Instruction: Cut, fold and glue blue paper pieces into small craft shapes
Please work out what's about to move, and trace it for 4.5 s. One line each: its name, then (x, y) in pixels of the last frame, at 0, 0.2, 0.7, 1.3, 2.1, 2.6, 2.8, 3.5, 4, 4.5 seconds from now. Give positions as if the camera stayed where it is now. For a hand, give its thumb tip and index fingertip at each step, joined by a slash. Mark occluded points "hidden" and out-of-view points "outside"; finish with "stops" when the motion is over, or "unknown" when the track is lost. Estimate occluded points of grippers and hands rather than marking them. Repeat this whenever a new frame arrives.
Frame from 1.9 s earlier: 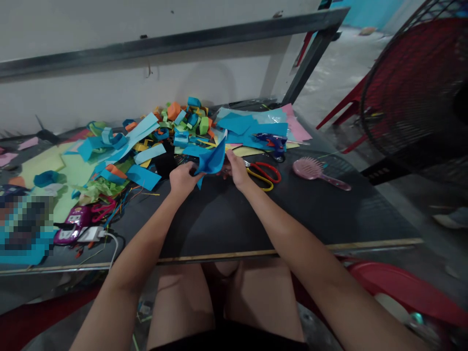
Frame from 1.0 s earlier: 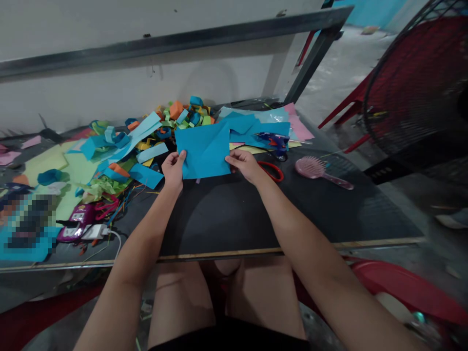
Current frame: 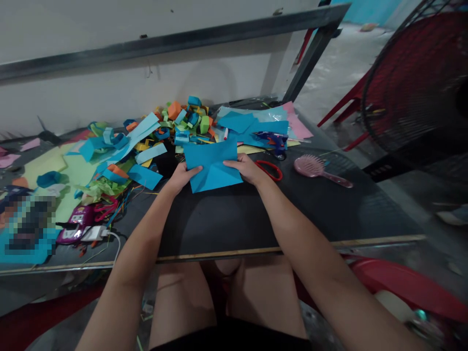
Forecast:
blue paper sheet with creases: (212, 166) (212, 167) (211, 174) (213, 183) stops
left hand: (203, 167)/(202, 163) (204, 169)/(202, 161) (201, 170)/(201, 171) (198, 159)/(207, 161) (208, 163)/(194, 176) (206, 163)/(196, 174) (207, 163)/(197, 175) (206, 164)/(202, 170) stops
right hand: (223, 163)/(220, 161) (222, 166)/(218, 160) (235, 158)/(224, 165) (209, 187)/(209, 183) (211, 163)/(214, 166) (214, 158)/(226, 170) stops

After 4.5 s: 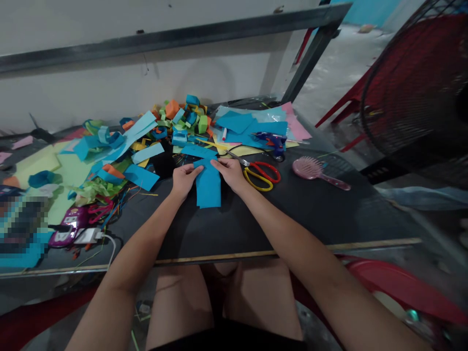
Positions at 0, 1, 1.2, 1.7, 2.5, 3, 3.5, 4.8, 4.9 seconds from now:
blue paper sheet with creases: (208, 183) (209, 183) (209, 183) (207, 185) (204, 181) (197, 172) (202, 155) (205, 157) (206, 157)
left hand: (204, 167)/(199, 173) (204, 167)/(200, 171) (204, 167)/(201, 170) (204, 167)/(201, 168) (199, 163)/(192, 173) (186, 157)/(183, 166) (200, 163)/(195, 178) stops
right hand: (211, 161)/(222, 171) (213, 158)/(219, 170) (213, 158)/(222, 170) (205, 166)/(223, 175) (201, 177)/(221, 185) (202, 182)/(217, 192) (206, 164)/(214, 180) (210, 162)/(218, 178) (211, 161)/(219, 178)

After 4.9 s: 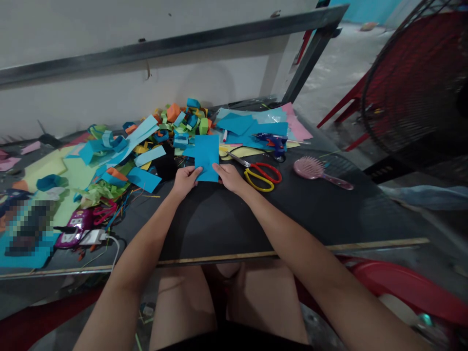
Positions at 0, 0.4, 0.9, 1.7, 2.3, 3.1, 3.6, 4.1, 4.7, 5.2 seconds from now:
blue paper sheet with creases: (207, 159) (210, 160) (212, 164) (218, 171) (218, 174) (210, 163) (206, 168) (207, 178) (206, 173) (207, 170)
left hand: (203, 167)/(198, 179) (205, 169)/(199, 181) (208, 174)/(200, 185) (212, 180)/(199, 190) (212, 181)/(196, 190) (205, 171)/(201, 182) (200, 168)/(200, 167) (197, 169)/(200, 167) (202, 168)/(199, 163) (201, 167)/(199, 170)
right hand: (211, 163)/(219, 179) (212, 163)/(220, 177) (215, 162)/(225, 174) (231, 154)/(240, 168) (234, 153)/(243, 166) (209, 167)/(217, 176) (208, 171)/(212, 177) (215, 169)/(209, 171) (215, 165)/(207, 161) (209, 168)/(212, 170)

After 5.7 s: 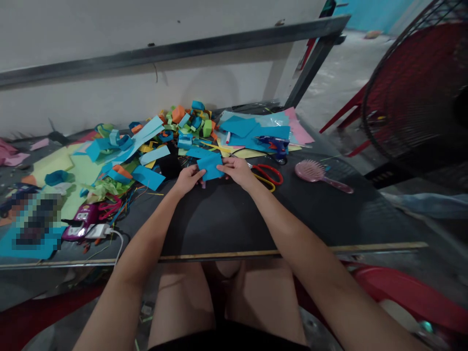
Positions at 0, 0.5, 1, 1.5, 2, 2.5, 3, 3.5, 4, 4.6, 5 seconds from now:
blue paper sheet with creases: (211, 168) (211, 167) (209, 167) (210, 167) (211, 170) (215, 174) (213, 174) (212, 181) (212, 181) (210, 184) (209, 186)
left hand: (208, 170)/(205, 173) (211, 175)/(207, 171) (209, 174)/(205, 169) (209, 174)/(205, 169) (211, 177)/(208, 176) (213, 180)/(209, 182) (211, 180)/(208, 182) (206, 169)/(204, 170) (206, 170)/(206, 173) (207, 172)/(206, 173) (209, 173)/(207, 175)
right hand: (213, 167)/(216, 164) (213, 170)/(214, 164) (212, 172)/(211, 165) (212, 172)/(211, 165) (212, 172)/(211, 166) (216, 163)/(215, 167) (218, 161)/(222, 172) (213, 167)/(212, 175) stops

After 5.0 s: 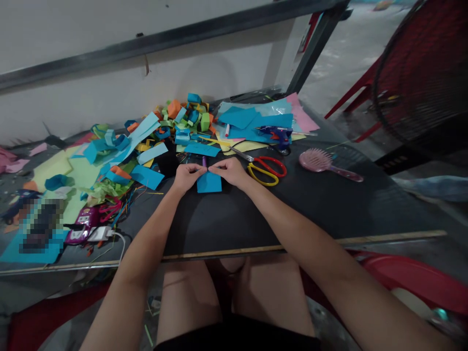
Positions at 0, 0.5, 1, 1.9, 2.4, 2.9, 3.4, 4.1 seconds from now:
blue paper sheet with creases: (209, 182) (209, 181) (210, 176) (205, 160) stops
left hand: (208, 169)/(206, 171) (206, 168)/(206, 169) (205, 165)/(204, 165) (203, 161)/(197, 154) (206, 165)/(202, 170) (209, 166)/(205, 167) (206, 166)/(203, 173) (211, 168)/(204, 172)
right hand: (208, 169)/(209, 171) (209, 167)/(207, 168) (212, 163)/(208, 164) (214, 159)/(213, 163) (211, 162)/(214, 168) (211, 160)/(215, 168) (208, 166)/(214, 174) (207, 169)/(213, 178)

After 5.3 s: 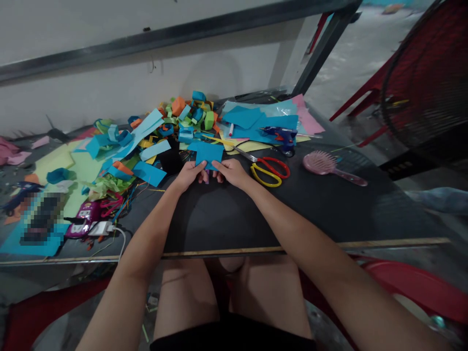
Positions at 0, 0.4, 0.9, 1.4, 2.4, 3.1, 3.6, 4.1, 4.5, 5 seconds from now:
left hand: (210, 159)/(206, 179) (210, 159)/(205, 177) (213, 165)/(206, 180) (213, 167)/(206, 182) (215, 169)/(203, 183) (215, 171)/(206, 183) (216, 171)/(205, 183) (216, 172)/(205, 183) (216, 172)/(205, 183) (214, 167)/(208, 181)
right hand: (211, 162)/(215, 177) (210, 162)/(214, 177) (213, 160)/(221, 178) (212, 160)/(221, 181) (220, 157)/(225, 175) (227, 157)/(229, 174) (222, 156)/(229, 173) (224, 158)/(227, 175) (226, 157)/(231, 173) (228, 153)/(232, 171)

